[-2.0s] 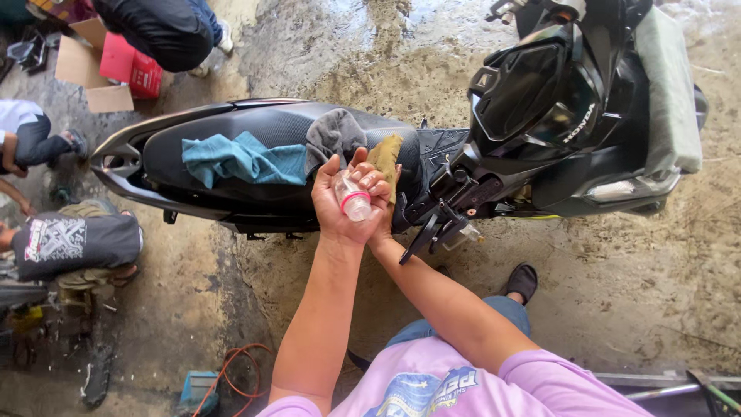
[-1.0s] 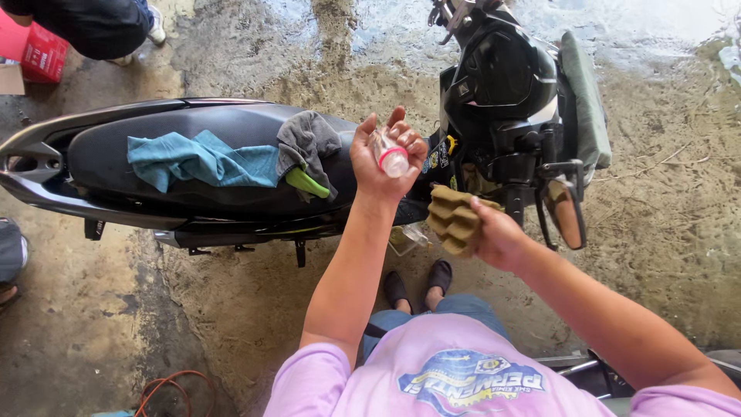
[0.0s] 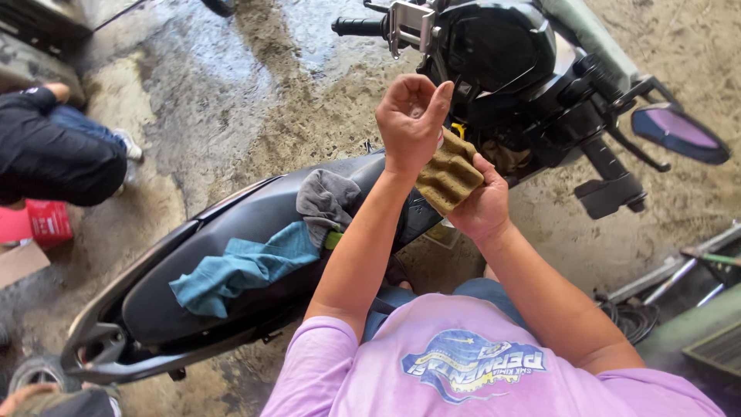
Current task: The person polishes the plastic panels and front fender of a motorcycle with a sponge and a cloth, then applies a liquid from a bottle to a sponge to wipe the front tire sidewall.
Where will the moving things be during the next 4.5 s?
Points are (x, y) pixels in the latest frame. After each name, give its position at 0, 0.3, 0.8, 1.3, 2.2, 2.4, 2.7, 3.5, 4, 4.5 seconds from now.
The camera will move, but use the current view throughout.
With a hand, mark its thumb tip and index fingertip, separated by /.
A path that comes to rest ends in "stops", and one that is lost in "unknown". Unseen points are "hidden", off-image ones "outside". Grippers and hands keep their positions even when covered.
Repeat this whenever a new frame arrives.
small clear bottle with pink collar: (421, 118) (448, 133) (382, 151) (369, 152) (346, 170) (343, 166) (371, 162) (432, 162) (389, 166) (350, 167)
ridged olive-yellow sponge: (447, 174) (454, 175) (506, 129) (483, 139) (445, 93) (479, 132) (504, 147) (519, 166) (505, 141) (448, 145)
left hand: (447, 88)/(434, 93) (455, 82)/(446, 90) (367, 123)/(377, 131) (358, 120)/(367, 127) (331, 140)/(342, 147) (328, 136)/(339, 144) (359, 131)/(368, 139) (426, 127)/(435, 138) (378, 135)/(388, 144) (335, 136)/(346, 143)
right hand: (478, 156)/(447, 141) (484, 165)/(456, 145) (499, 115)/(499, 105) (512, 129)/(498, 120) (476, 109)/(472, 75) (505, 130)/(497, 100) (522, 151)/(516, 137) (512, 172)/(534, 146) (511, 147)/(528, 128) (464, 154)/(456, 138)

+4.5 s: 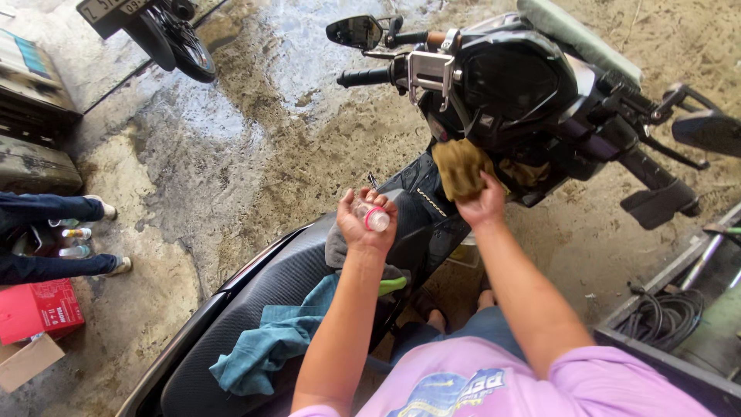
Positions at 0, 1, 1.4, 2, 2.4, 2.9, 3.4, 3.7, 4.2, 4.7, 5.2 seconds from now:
small clear bottle with pink collar: (370, 215) (387, 215) (410, 211) (420, 207) (434, 200) (434, 214) (431, 214) (445, 226) (509, 264) (493, 310) (481, 289)
ridged olive-yellow sponge: (461, 168) (517, 162) (523, 151) (510, 153) (606, 222) (590, 196) (595, 196) (602, 188) (547, 215) (503, 281) (490, 266)
left hand: (349, 188)/(362, 193) (368, 186)/(381, 191) (394, 181)/(406, 189) (406, 174)/(418, 183) (421, 169)/(434, 176) (419, 180)/(432, 188) (416, 184)/(430, 191) (426, 194)/(441, 202) (497, 225)/(516, 224) (490, 284)/(496, 288) (482, 264)/(487, 271)
right hand: (480, 173)/(468, 159) (510, 152)/(505, 152) (495, 147)/(485, 150) (489, 148)/(487, 154) (576, 227)/(598, 208) (546, 187)/(560, 150) (568, 194)/(578, 165) (562, 215)/(569, 182) (548, 243)/(533, 209) (532, 256)/(502, 270) (498, 265)/(491, 249)

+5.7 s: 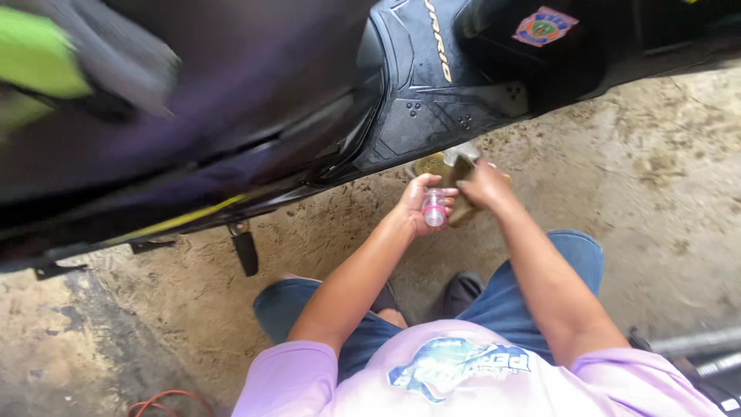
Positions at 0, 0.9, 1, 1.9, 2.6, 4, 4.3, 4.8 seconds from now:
ridged olive-yellow sponge: (463, 188) (460, 202) (460, 203) hidden (401, 100) stops
clear plastic bottle with yellow cap: (469, 155) (469, 155) (469, 155) (450, 199) (448, 211) outside outside outside
round olive sponge pad: (430, 166) hidden hidden (488, 170) (480, 188) (706, 88) outside outside
left hand: (439, 177)/(457, 190) (438, 184)/(444, 190) (439, 186)/(444, 190) (448, 185)/(435, 178) (445, 197)/(433, 176) (546, 68)/(564, 61) (538, 31)/(558, 62) outside
right hand: (462, 185)/(475, 165) (445, 190)/(443, 181) (450, 176)/(451, 170) (498, 172)/(505, 154) (479, 186)/(498, 178) (674, 73)/(705, 75) (725, 60)/outside (739, 21)/outside

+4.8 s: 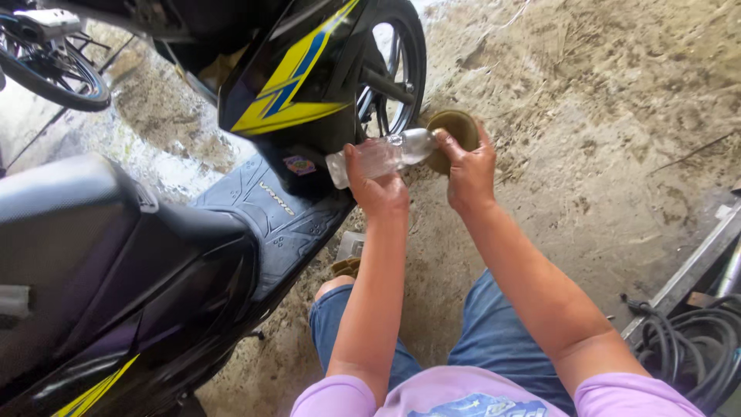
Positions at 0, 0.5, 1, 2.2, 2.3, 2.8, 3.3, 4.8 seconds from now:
clear plastic bottle with yellow cap: (382, 156) (400, 106) (398, 31) (347, 77) (342, 78) (337, 89) (326, 86) (280, 89)
round olive sponge pad: (453, 139) (452, 105) (449, 74) (392, 45) (381, 40) (338, 2) (300, 5) (259, 20)
left hand: (348, 149)/(356, 142) (425, 84)/(390, 79) (428, 12)/(400, 3) (314, 85)/(327, 89) (312, 92)/(328, 93) (308, 96)/(326, 99) (299, 93)/(321, 98) (261, 100)/(281, 99)
right hand: (438, 131)/(448, 118) (448, 92)/(445, 86) (451, 54)/(444, 55) (400, 24)/(380, 31) (389, 26)/(370, 33) outside outside/(294, 2) (259, 47)/(244, 32)

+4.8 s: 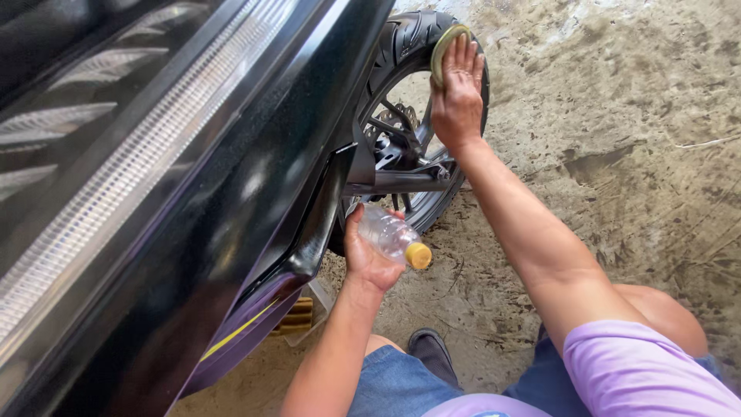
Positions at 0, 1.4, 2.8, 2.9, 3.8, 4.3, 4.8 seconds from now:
clear plastic bottle with yellow cap: (388, 234) (396, 236) (384, 322) (383, 308) (406, 304) (373, 293) (369, 293)
round olive sponge pad: (452, 54) (494, 153) (391, 253) (395, 250) (424, 223) (437, 211) hidden
left hand: (361, 206)/(386, 212) (371, 207)/(399, 215) (354, 291)/(390, 286) (348, 278)/(381, 273) (360, 256)/(380, 256) (330, 251)/(350, 250) (329, 244)/(347, 242)
right hand: (421, 89)/(418, 57) (498, 171)/(498, 139) (396, 269)/(397, 239) (401, 274)/(400, 252) (456, 235)/(452, 224) (447, 222)/(440, 217) (401, 250)/(412, 244)

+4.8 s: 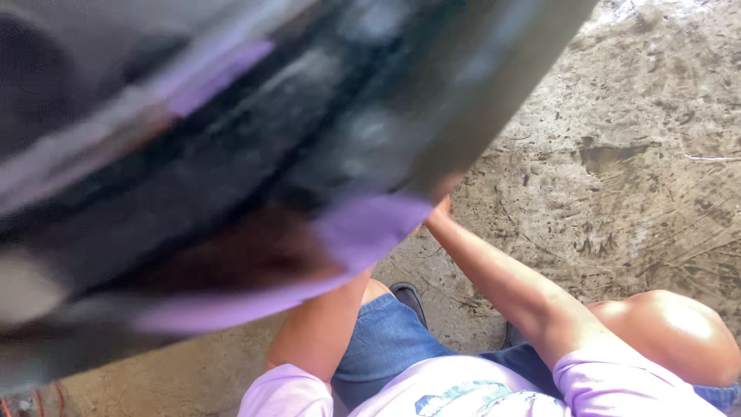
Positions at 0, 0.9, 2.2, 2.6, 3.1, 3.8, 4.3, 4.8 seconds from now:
clear plastic bottle with yellow cap: (385, 203) (378, 202) (361, 203) (371, 205) (368, 203) (390, 207) (390, 207) (382, 210)
round olive sponge pad: hidden hidden (399, 137) (518, 108) (433, 75) (454, 59) (462, 64) (511, 19)
left hand: (344, 144)/(366, 144) (338, 159)/(360, 158) (328, 160)/(367, 162) (332, 168)/(365, 163) (331, 166)/(369, 165) (354, 161)/(388, 165) (349, 160)/(382, 164) (347, 166)/(376, 168)
right hand: (400, 174)/(410, 170) (388, 163)/(382, 167) (397, 167)/(385, 136) (523, 97)/(516, 107) (462, 93)/(427, 89) (470, 71)/(455, 53) (484, 77)/(451, 63) (507, 43)/(497, 3)

